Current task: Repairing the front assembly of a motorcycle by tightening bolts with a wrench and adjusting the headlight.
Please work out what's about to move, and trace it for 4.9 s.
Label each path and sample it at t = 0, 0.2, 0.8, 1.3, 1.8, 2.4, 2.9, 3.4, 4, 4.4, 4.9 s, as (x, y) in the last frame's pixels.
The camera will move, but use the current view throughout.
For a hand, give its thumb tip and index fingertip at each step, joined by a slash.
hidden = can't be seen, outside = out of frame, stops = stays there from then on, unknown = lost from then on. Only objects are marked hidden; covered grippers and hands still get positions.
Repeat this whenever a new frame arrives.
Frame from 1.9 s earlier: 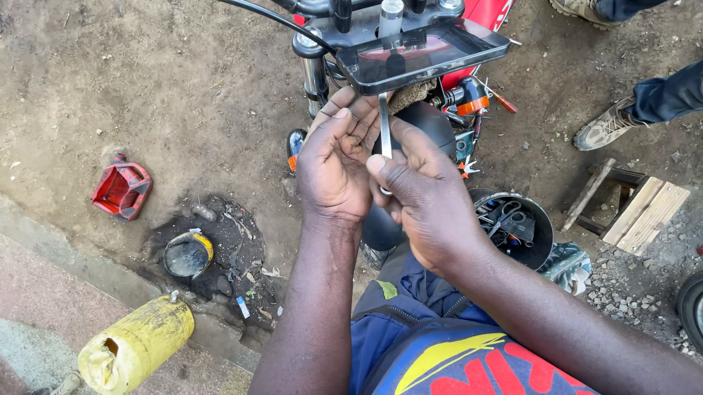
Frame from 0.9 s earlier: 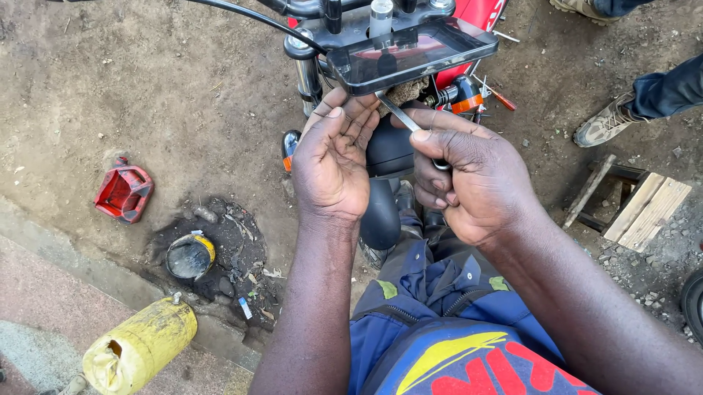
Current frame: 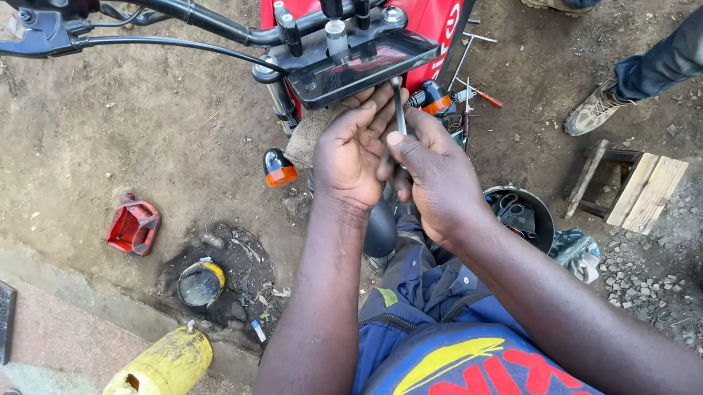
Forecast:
silver ring wrench: (401, 121) (384, 122) (386, 123) (407, 117) (428, 104) (437, 97) (440, 94) (372, 145) (332, 149) (323, 154) (321, 154)
left hand: (372, 112)/(374, 88) (367, 109)/(377, 84) (366, 108)/(382, 84) (372, 110)/(373, 90) (373, 110)/(376, 93) (373, 110)/(379, 89) (374, 112)/(379, 90) (342, 137)/(337, 117) (312, 136)/(321, 113) (311, 137)/(323, 111) (301, 137)/(310, 114)
right hand: (389, 136)/(378, 123) (371, 146)/(361, 112) (374, 139)/(364, 107) (406, 128)/(396, 118) (439, 113)/(422, 100) (452, 104)/(428, 98) (460, 99)/(428, 95) (370, 163)/(361, 168) (314, 173)/(316, 181) (308, 179)/(315, 185) (304, 179)/(312, 183)

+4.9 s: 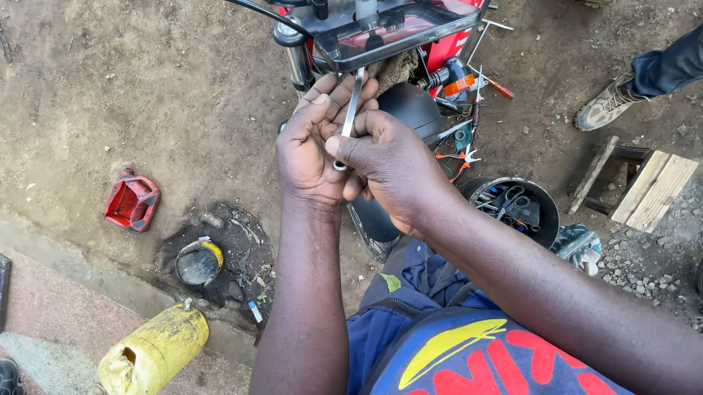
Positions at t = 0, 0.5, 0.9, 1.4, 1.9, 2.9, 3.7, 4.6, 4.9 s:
silver ring wrench: (350, 118) (364, 113) (367, 114) (389, 98) (400, 91) (481, 98) (497, 11) (481, 169) (480, 176)
brown cloth rag: (393, 71) (393, 71) (393, 71) (393, 71) (393, 71) (393, 71) (393, 71) (414, 74) (413, 72)
left hand: (327, 102)/(336, 78) (323, 106)/(333, 82) (328, 107)/(337, 83) (330, 106)/(338, 80) (331, 103)/(340, 74) (355, 85)/(309, 40) (363, 97)/(307, 56) (426, 135)/(411, 96) (453, 116)/(447, 116)
right hand: (331, 144)/(338, 149) (361, 124)/(344, 87) (360, 119)/(343, 86) (393, 108)/(375, 87) (408, 99)/(386, 82) (486, 130)/(481, 95) (472, 27)/(464, 1) (469, 180)/(465, 171) (471, 191)/(468, 181)

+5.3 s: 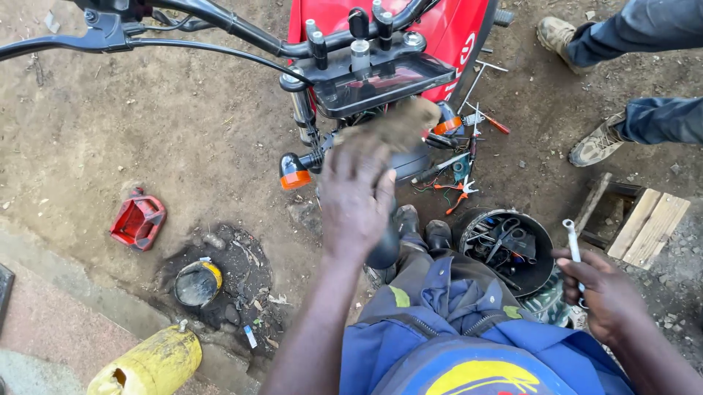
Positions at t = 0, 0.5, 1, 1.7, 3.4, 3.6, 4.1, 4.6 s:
silver ring wrench: (576, 257) (550, 302) hidden hidden hidden (497, 168) (502, 118) (458, 114)
brown cloth rag: (398, 123) (372, 121) (364, 122) (364, 122) (394, 115) (390, 109) (411, 112) (406, 77)
round black headlight: (402, 160) (391, 159) (381, 157) (381, 153) (379, 161) (375, 155) (385, 155) (394, 139)
left hand: (393, 171)/(386, 145) (398, 159)/(358, 138) (390, 163)/(356, 134) (387, 154)/(353, 129) (382, 155)/(370, 153) (384, 150)/(373, 129) (403, 160)/(412, 141) (398, 97)/(385, 88)
right hand: (559, 263)/(550, 255) (552, 310)/(552, 310) (555, 327)/(555, 316) (622, 299)/(613, 286) (508, 167)/(504, 166) (504, 158)/(503, 158) (515, 131)/(506, 127) (469, 117)/(468, 108)

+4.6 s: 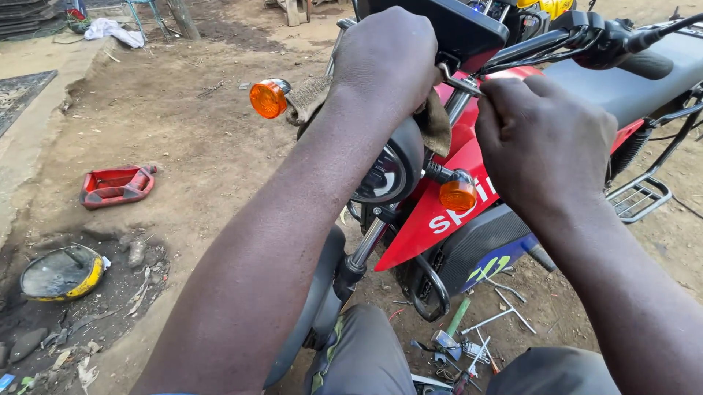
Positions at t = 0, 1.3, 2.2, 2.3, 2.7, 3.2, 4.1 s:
silver ring wrench: (475, 91) (477, 88) (477, 90) (478, 90) (477, 90) (483, 95) (412, 57)
left hand: (422, 77)/(415, 60) (431, 74)/(419, 78) (447, 72)/(421, 77) (447, 71)/(423, 77) (447, 71)/(423, 75) (437, 75)/(416, 73) (379, 54)/(358, 54)
right hand: (485, 97)/(489, 97) (477, 86)/(500, 104) (483, 88)/(505, 116) (481, 89)/(504, 117) (484, 90)/(502, 116) (490, 101)/(499, 113) (419, 62)/(435, 71)

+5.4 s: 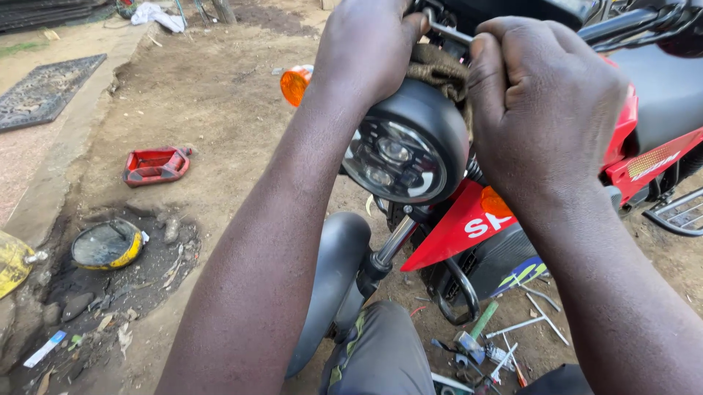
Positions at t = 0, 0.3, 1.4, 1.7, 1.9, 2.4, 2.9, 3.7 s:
silver ring wrench: (468, 41) (469, 42) (472, 47) (475, 49) (477, 49) (476, 50) (533, 105) (541, 127)
left hand: (421, 27)/(406, 20) (414, 46)/(399, 46) (425, 13)/(406, 24) (426, 11)/(405, 25) (428, 11)/(406, 25) (431, 10)/(406, 27) (433, 48)/(401, 40) (395, 66)/(411, 66)

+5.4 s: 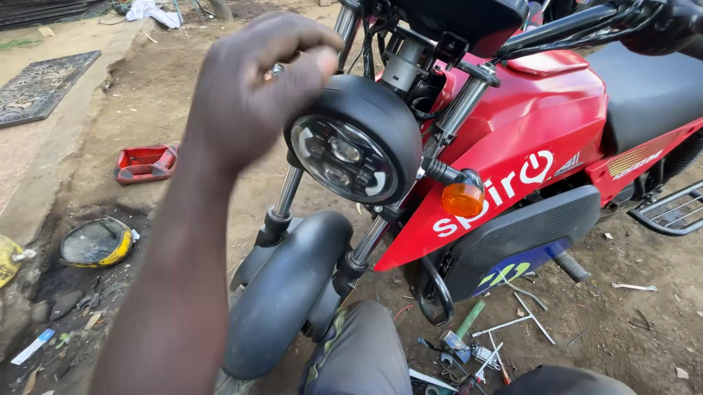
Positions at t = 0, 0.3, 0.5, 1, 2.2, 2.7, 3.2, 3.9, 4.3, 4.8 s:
silver ring wrench: hidden hidden (496, 116) (469, 86) (447, 86) (454, 88) (454, 92) (453, 87) (457, 92) (464, 118)
round black headlight: (354, 143) (353, 146) (355, 145) (362, 143) stops
left hand: (334, 73)/(343, 75) (388, 66)/(359, 94) (387, 60)/(352, 86) (359, 86)/(355, 86) (387, 86)/(376, 96) (372, 70)/(367, 75) (385, 84)/(376, 83) (372, 83)/(361, 91) (379, 78)/(365, 82) (355, 34)/(334, 70)

